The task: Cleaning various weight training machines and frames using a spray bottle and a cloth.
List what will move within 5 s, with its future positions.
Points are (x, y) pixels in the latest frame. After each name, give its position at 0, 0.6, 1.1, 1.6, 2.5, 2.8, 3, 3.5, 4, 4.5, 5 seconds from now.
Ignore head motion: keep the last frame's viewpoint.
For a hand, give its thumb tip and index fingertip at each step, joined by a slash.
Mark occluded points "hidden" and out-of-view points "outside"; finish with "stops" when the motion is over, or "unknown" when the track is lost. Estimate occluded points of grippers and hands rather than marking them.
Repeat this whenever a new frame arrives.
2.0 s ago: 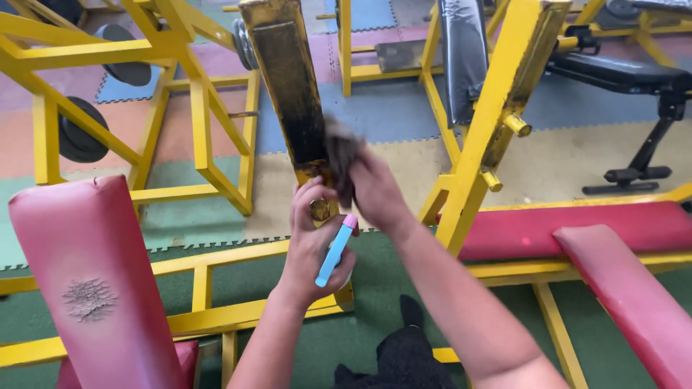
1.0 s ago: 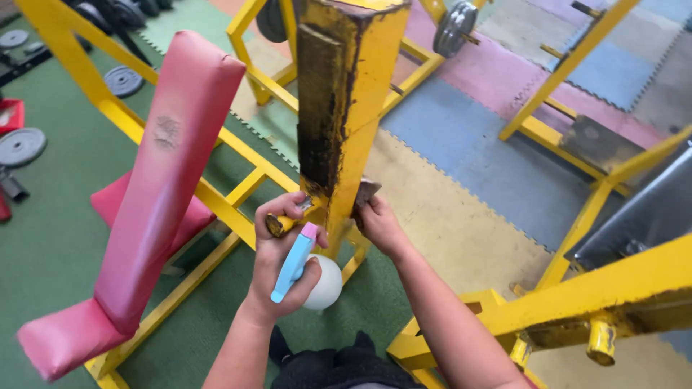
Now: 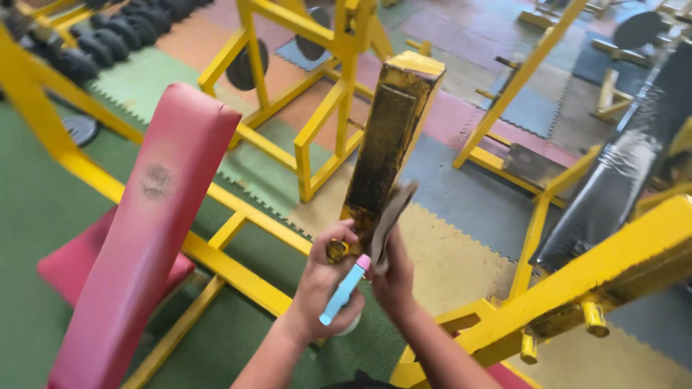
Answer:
spray bottle with blue and pink nozzle: (345, 297) (266, 338) (243, 350) (233, 358) (222, 294) (226, 277) (220, 269) (234, 273) (220, 287) (212, 325) (225, 333)
gray-brown cleaning cloth: (390, 221) (401, 251) (316, 317) (293, 324) (259, 276) (284, 271) (276, 269) (324, 239) (321, 305) (347, 309) (275, 328)
left hand: (355, 288)/(365, 273) (282, 339)/(293, 328) (252, 353)/(263, 335) (251, 361)/(259, 339) (230, 308)/(246, 269) (221, 290)/(240, 262) (218, 280)/(239, 264) (224, 283)/(250, 267) (218, 296)/(238, 282) (215, 336)/(234, 316) (227, 348)/(249, 332)
right hand: (368, 252)/(387, 216) (380, 276)/(381, 261) (331, 340)/(320, 318) (298, 355)/(294, 338) (283, 289)/(262, 288) (296, 284)/(284, 267) (282, 284)/(273, 273) (303, 271)/(323, 245) (307, 321)/(324, 305) (322, 320)/(338, 303) (278, 349)/(287, 324)

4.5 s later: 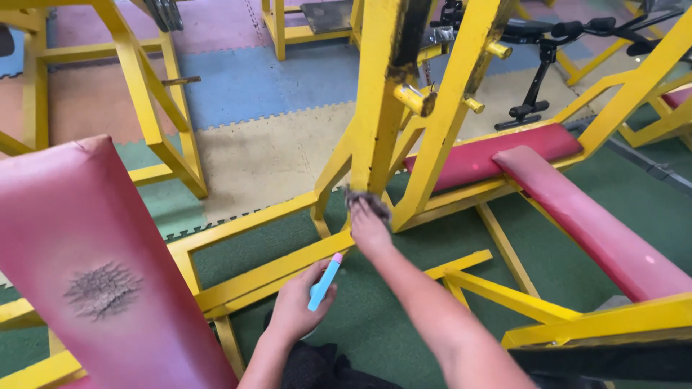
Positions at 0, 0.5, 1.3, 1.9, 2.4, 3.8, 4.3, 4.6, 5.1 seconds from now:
spray bottle with blue and pink nozzle: (322, 286) (322, 298) (269, 234) (260, 230) (258, 225) (300, 306) (236, 358) (173, 376) (125, 377)
gray-brown cleaning cloth: (368, 203) (350, 254) (314, 155) (334, 194) (334, 197) (320, 266) (263, 314) (213, 326) (267, 279)
left hand: (334, 288)/(329, 263) (337, 302)/(337, 277) (274, 241)/(285, 222) (268, 233)/(276, 216) (267, 227)/(273, 209) (307, 314)/(308, 291) (242, 363)/(242, 336) (184, 377)/(178, 344) (137, 365)/(136, 341)
right hand: (359, 229)/(356, 208) (368, 260)/(353, 243) (330, 181)/(308, 150) (332, 212)/(325, 191) (324, 209)/(330, 198) (338, 256)/(315, 260) (283, 299)/(256, 303) (232, 312)/(203, 320) (266, 284)/(260, 275)

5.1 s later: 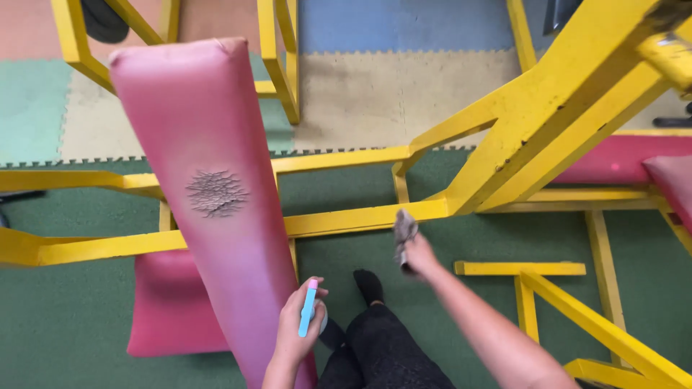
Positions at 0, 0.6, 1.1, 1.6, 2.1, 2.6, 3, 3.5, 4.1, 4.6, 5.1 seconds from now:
spray bottle with blue and pink nozzle: (310, 311) (341, 237) (350, 224) (351, 229) (347, 232) (383, 251) (457, 250) (519, 196) (561, 190) (441, 229) (283, 276)
gray-brown cleaning cloth: (404, 236) (346, 214) (447, 203) (351, 217) (456, 203) (472, 257) (609, 150) (518, 200) (602, 140) (457, 209) (342, 232)
left hand: (319, 303)/(318, 279) (356, 227)/(346, 212) (364, 215)/(357, 202) (360, 222)/(355, 209) (358, 226)/(350, 212) (392, 247)/(396, 226) (467, 248)/(480, 226) (523, 199)/(554, 177) (566, 195)/(594, 178) (450, 237)/(460, 211) (294, 276)/(296, 246)
right hand: (403, 240)/(397, 228) (346, 232)/(334, 211) (453, 214)/(443, 197) (350, 220)/(350, 219) (450, 217)/(451, 198) (480, 260)/(469, 248) (608, 156)/(616, 128) (500, 215)/(532, 182) (588, 155)/(587, 140) (470, 218)/(455, 211) (357, 242)/(338, 223)

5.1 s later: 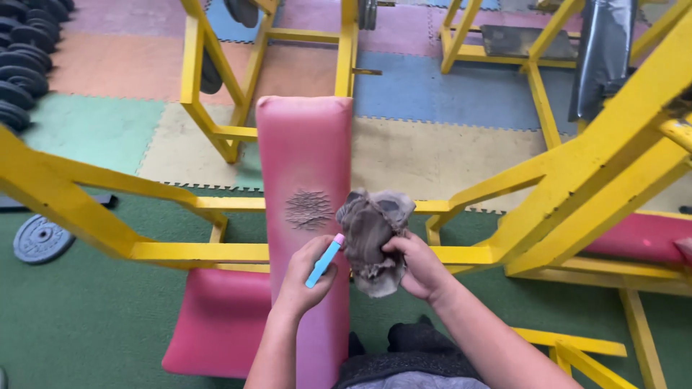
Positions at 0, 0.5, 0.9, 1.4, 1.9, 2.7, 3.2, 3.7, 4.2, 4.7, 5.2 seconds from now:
spray bottle with blue and pink nozzle: (323, 264) (268, 267) (285, 240) (288, 258) (290, 270) (293, 283) (290, 303) outside outside (249, 369) (257, 384)
gray-brown cleaning cloth: (373, 238) (314, 208) (301, 174) (294, 141) (288, 226) (293, 140) (285, 238) (291, 264) (287, 334) (229, 184) (244, 300)
left hand: (332, 266)/(336, 240) (277, 261)/(278, 237) (289, 229)/(276, 213) (295, 250)/(286, 238) (300, 256)/(288, 240) (295, 272)/(280, 253) (296, 294)/(277, 277) outside outside (247, 355)/(229, 348) (250, 370)/(232, 368)
right hand: (384, 246)/(370, 230) (327, 213)/(315, 202) (306, 197)/(285, 180) (305, 152)/(283, 142) (306, 242)/(284, 237) (317, 147)/(298, 137) (295, 257)/(273, 250) (298, 271)/(291, 276) (301, 345)/(287, 348) (236, 188)/(230, 188) (243, 309)/(243, 305)

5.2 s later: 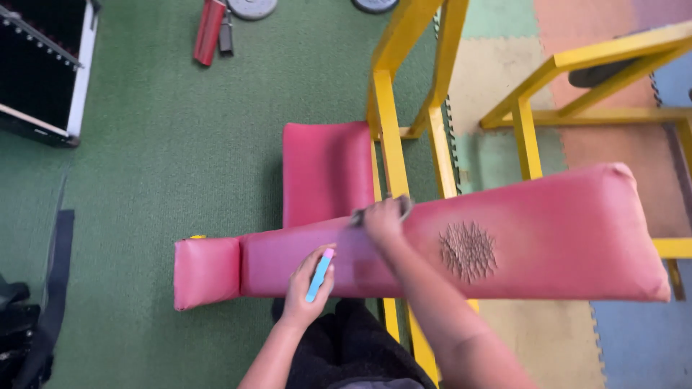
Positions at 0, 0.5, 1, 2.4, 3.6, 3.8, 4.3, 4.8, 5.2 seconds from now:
spray bottle with blue and pink nozzle: (319, 278) (365, 266) (408, 265) (203, 351) (252, 288) (257, 279) (242, 267) (201, 283) (212, 288)
gray-brown cleaning cloth: (382, 212) (440, 241) (446, 263) (257, 297) (354, 229) (297, 258) (379, 203) (262, 223) (252, 237)
left hand: (330, 267)/(330, 248) (376, 259)/(378, 241) (421, 259)/(428, 245) (210, 354)/(216, 330) (260, 286)/(262, 263) (266, 278)/(267, 254) (248, 256)/(249, 247) (208, 270)/(206, 264) (221, 278)/(217, 268)
right hand: (373, 215)/(377, 211) (444, 249)/(430, 238) (440, 282)/(428, 260) (268, 294)/(251, 300) (357, 243)/(345, 224) (288, 277)/(285, 257) (374, 223)/(379, 201) (265, 226)/(273, 220) (259, 247)/(251, 236)

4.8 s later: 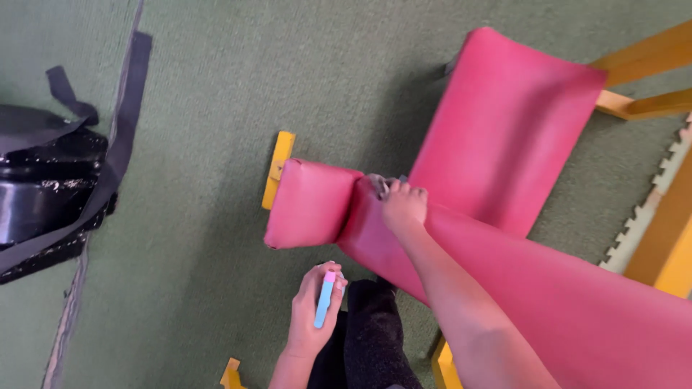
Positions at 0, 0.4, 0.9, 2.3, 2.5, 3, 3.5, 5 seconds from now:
spray bottle with blue and pink nozzle: (325, 298) (336, 307) (376, 353) outside outside outside outside (310, 363)
gray-brown cleaning cloth: (385, 186) (368, 200) outside (470, 363) outside (485, 335) (571, 386) (472, 251)
left hand: (337, 281)/(334, 267) (349, 295)/(347, 276) (396, 347)/(401, 324) outside/(407, 383) outside outside outside (337, 367)/(331, 338)
right hand: (390, 195)/(399, 185) (373, 219)/(366, 197) outside (476, 377)/(454, 368) outside (489, 365)/(468, 335) outside/(563, 383) (479, 277)/(470, 247)

